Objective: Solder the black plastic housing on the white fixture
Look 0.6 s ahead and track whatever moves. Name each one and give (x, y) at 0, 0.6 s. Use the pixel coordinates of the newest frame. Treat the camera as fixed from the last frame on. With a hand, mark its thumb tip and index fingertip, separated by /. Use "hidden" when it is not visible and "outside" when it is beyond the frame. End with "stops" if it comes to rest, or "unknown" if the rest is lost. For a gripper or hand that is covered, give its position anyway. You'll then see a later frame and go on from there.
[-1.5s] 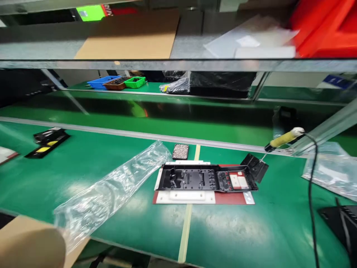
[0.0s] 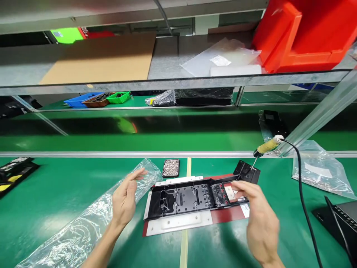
left hand: (134, 181)/(142, 170) (166, 167)/(168, 170)
right hand: (251, 199)/(237, 184) (226, 171)/(223, 170)

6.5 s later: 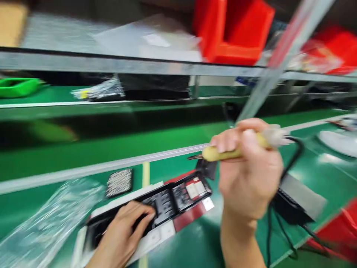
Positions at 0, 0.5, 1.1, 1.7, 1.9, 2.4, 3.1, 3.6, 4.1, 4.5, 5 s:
yellow-handled soldering iron: (237, 147) (187, 158) (142, 184) (120, 214) (121, 214) (122, 214) (138, 203) (129, 207) (126, 211) (125, 210) (123, 211)
left hand: (147, 218)/(150, 214) (133, 231)/(150, 214) (125, 244)/(144, 215) (107, 227)/(113, 213) (106, 227)/(112, 214) (107, 225)/(113, 213) (93, 188)/(102, 186) (110, 176)/(115, 179) (109, 183)/(116, 184) (140, 202)/(141, 209) (140, 206)/(138, 212)
right hand: (247, 132)/(242, 128) (195, 144)/(186, 139) (145, 166)/(139, 174) (118, 190)/(131, 212) (119, 193)/(130, 215) (119, 197)/(126, 217) (121, 197)/(139, 210) (112, 195)/(138, 210) (118, 194)/(131, 213) (119, 192)/(131, 212) (117, 193)/(128, 212)

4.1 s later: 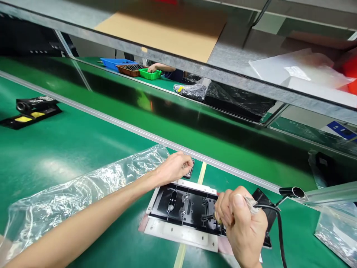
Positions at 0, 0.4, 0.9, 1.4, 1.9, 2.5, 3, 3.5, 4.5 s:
left hand: (189, 166)/(190, 168) (208, 200)/(203, 204) (206, 202)/(201, 205) (202, 205)/(203, 203) (199, 205)/(206, 203) (187, 193)/(194, 188) (178, 196)/(186, 191) stops
right hand: (233, 193)/(232, 214) (235, 192)/(233, 214) (234, 191)/(232, 212) (234, 191)/(233, 212) (234, 190)/(233, 212) (234, 194)/(232, 214) (240, 200)/(227, 211) (236, 197)/(230, 212) (233, 197)/(227, 215)

